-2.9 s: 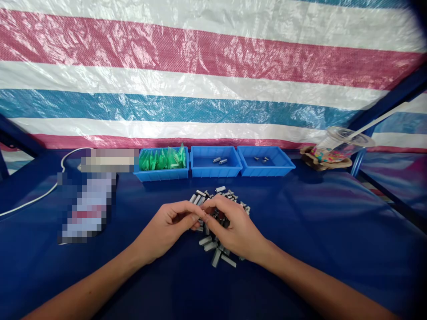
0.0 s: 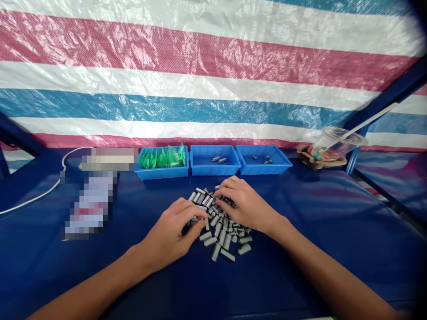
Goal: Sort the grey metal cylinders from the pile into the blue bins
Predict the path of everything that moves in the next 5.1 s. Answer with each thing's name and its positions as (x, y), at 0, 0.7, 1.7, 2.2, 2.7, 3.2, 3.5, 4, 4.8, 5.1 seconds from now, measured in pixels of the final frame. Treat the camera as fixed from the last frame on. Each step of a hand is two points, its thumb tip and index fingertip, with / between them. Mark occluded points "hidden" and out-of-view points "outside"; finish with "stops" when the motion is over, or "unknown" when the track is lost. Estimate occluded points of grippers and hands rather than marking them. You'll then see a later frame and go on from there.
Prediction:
short grey metal cylinder: hidden (205, 214) (201, 214) (201, 213) (202, 211) (258, 157) hidden hidden hidden hidden
left hand: (202, 221)/(208, 220) (202, 213)/(209, 216) (201, 208)/(203, 216) (197, 218)/(202, 209) (199, 215)/(201, 211) (199, 221)/(206, 209) (198, 218)/(205, 210) (204, 214)/(208, 219) (196, 214)/(197, 211) (196, 205)/(199, 218)
right hand: (219, 199)/(216, 198) (210, 215)/(204, 213) (208, 216)/(202, 215) (205, 211)/(204, 215) (207, 216)/(205, 213) (256, 164)/(260, 157) (213, 207)/(211, 208) (207, 217)/(203, 222) (206, 212)/(206, 221) (210, 212)/(208, 218)

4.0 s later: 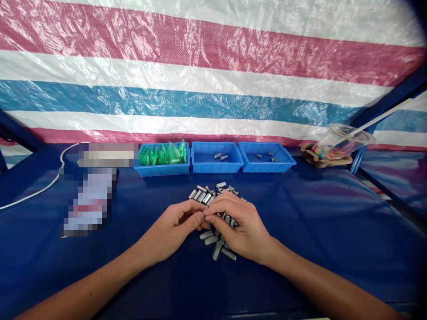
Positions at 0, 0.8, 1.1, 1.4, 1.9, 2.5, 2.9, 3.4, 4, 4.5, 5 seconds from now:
left hand: (206, 212)/(210, 218) (197, 212)/(199, 210) (198, 204)/(201, 216) (202, 209)/(200, 221) (199, 210)/(199, 218) (198, 209)/(202, 211) (202, 215)/(205, 213) (199, 217)/(204, 206) (197, 216)/(203, 211) (201, 210)/(208, 215) (202, 217)/(206, 214)
right hand: (210, 216)/(205, 221) (208, 210)/(208, 220) (212, 211)/(210, 217) (209, 215)/(209, 223) (208, 215)/(208, 223) (209, 211)/(205, 213) (209, 214)/(206, 210) (216, 206)/(213, 207) (216, 213)/(218, 215) (213, 219)/(206, 222) (208, 208)/(209, 220)

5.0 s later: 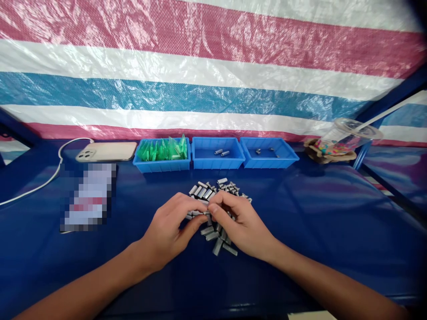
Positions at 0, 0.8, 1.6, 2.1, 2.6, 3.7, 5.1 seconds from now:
short grey metal cylinder: (207, 210) (204, 204) (205, 211) (232, 177) (265, 174) (265, 174) hidden
left hand: (203, 214)/(207, 211) (200, 208)/(203, 203) (202, 213)/(207, 210) (204, 216)/(208, 202) (204, 216)/(211, 211) (207, 224)/(215, 220) (207, 222)/(213, 222)
right hand: (209, 205)/(210, 217) (209, 208)/(206, 206) (211, 207)/(209, 208) (238, 183)/(234, 181) (223, 214)/(222, 214) (280, 153)/(276, 146) (244, 194)/(231, 192)

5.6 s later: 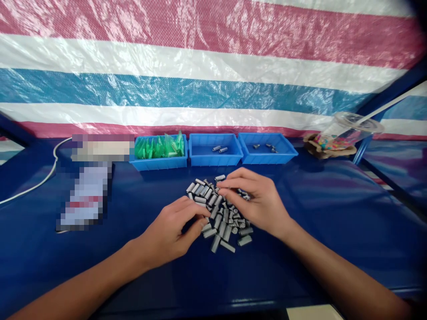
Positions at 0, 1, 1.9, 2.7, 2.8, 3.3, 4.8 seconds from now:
short grey metal cylinder: (218, 189) (202, 206) (282, 134) hidden hidden hidden hidden
left hand: (202, 218)/(209, 217) (199, 212)/(201, 205) (203, 218)/(209, 213) (198, 210)/(202, 205) (197, 211)/(201, 208) (197, 207)/(200, 210) (207, 224)/(209, 218)
right hand: (222, 190)/(217, 189) (208, 207)/(205, 211) (274, 146)/(278, 139) (204, 199)/(204, 209) (203, 201)/(204, 211) (208, 207)/(201, 207) (239, 187)/(237, 185)

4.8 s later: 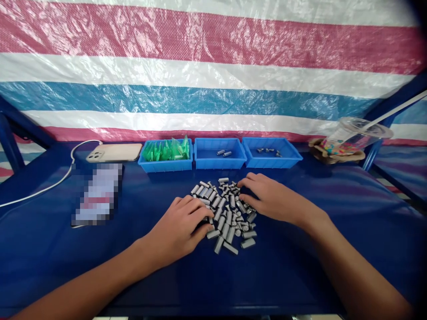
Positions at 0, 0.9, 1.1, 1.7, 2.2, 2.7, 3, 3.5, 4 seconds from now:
left hand: (211, 225)/(213, 220) (210, 223)/(213, 220) (215, 232)/(219, 222) (211, 226)/(216, 220) (205, 215)/(207, 211) (203, 211)/(208, 210) (203, 214)/(207, 206) (207, 218)/(207, 215) (203, 209)/(205, 214)
right hand: (243, 190)/(241, 188) (230, 192)/(225, 193) (230, 191)/(229, 194) (229, 219)/(221, 222) (214, 209)/(208, 213) (215, 212)/(208, 212) (212, 208)/(211, 220) (214, 211)/(209, 212) (212, 216)/(205, 211)

